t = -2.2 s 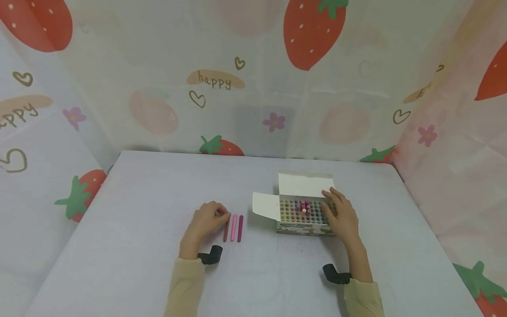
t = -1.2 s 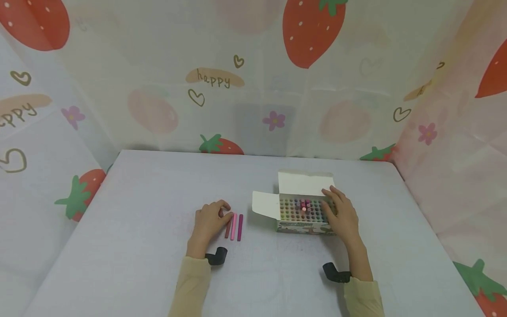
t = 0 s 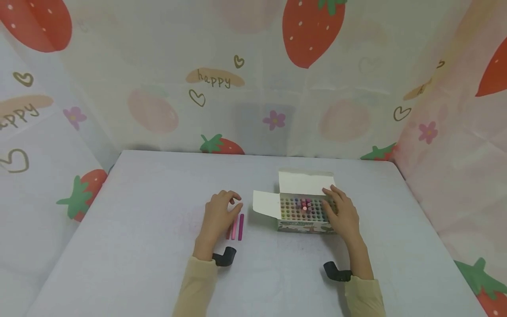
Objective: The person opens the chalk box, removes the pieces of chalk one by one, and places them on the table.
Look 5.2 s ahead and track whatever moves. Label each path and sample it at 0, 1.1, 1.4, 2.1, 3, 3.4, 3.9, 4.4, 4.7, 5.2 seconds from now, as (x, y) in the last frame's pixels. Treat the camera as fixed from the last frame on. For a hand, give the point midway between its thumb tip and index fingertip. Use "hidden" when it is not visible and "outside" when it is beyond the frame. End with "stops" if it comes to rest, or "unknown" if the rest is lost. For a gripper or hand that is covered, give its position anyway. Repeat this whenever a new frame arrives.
magenta chalk stick: hidden hidden hidden hidden hidden (308, 197) (307, 195) (295, 192) (283, 197) (258, 201)
left hand: (240, 199) (297, 197) (303, 196) (302, 196) (304, 195) (304, 193) (302, 185) (289, 183) (277, 185) (255, 187)

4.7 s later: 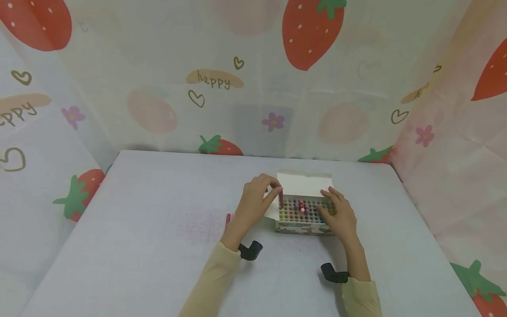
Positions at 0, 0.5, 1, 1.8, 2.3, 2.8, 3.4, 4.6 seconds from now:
magenta chalk stick: (281, 198) (257, 202) (241, 210) (220, 225) stops
left hand: (276, 186) (254, 188) (240, 196) (222, 206) (222, 207) (222, 209) (222, 208) (275, 199)

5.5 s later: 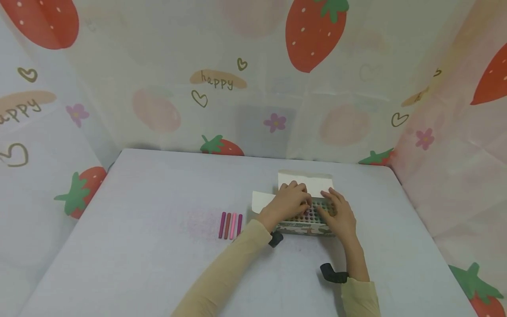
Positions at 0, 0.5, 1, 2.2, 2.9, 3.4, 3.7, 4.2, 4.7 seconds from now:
mauve chalk stick: hidden hidden (310, 197) (294, 198) (269, 200) (249, 199) (238, 201) (222, 216) (215, 227)
left hand: (303, 202) (302, 202) (305, 194) (288, 189) (264, 192) (244, 189) (233, 190) (221, 201) (215, 209)

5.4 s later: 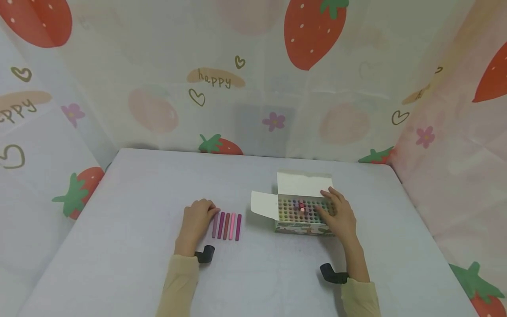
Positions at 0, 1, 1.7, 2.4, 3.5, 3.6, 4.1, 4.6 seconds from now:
left hand: (217, 207) (219, 199) (246, 197) (272, 203) (299, 207) (300, 207) (302, 203) (306, 201)

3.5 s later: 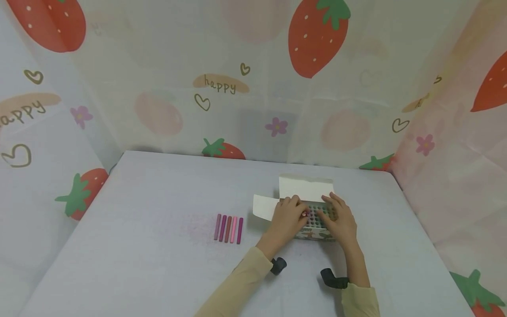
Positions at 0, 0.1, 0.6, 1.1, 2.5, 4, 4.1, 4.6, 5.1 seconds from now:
grey-purple chalk stick: hidden hidden (309, 209) (312, 207) (280, 209) (235, 207) (231, 209) (212, 226) (212, 227)
left hand: (301, 211) (301, 211) (304, 207) (308, 205) (275, 204) (232, 199) (228, 199) (213, 211) (214, 210)

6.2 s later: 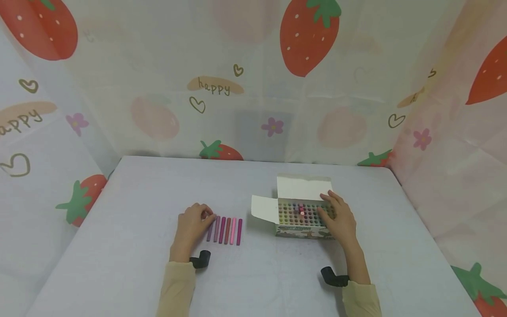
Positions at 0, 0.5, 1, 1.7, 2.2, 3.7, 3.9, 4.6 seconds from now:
left hand: (213, 211) (216, 206) (231, 203) (251, 198) (260, 193) (295, 201) stops

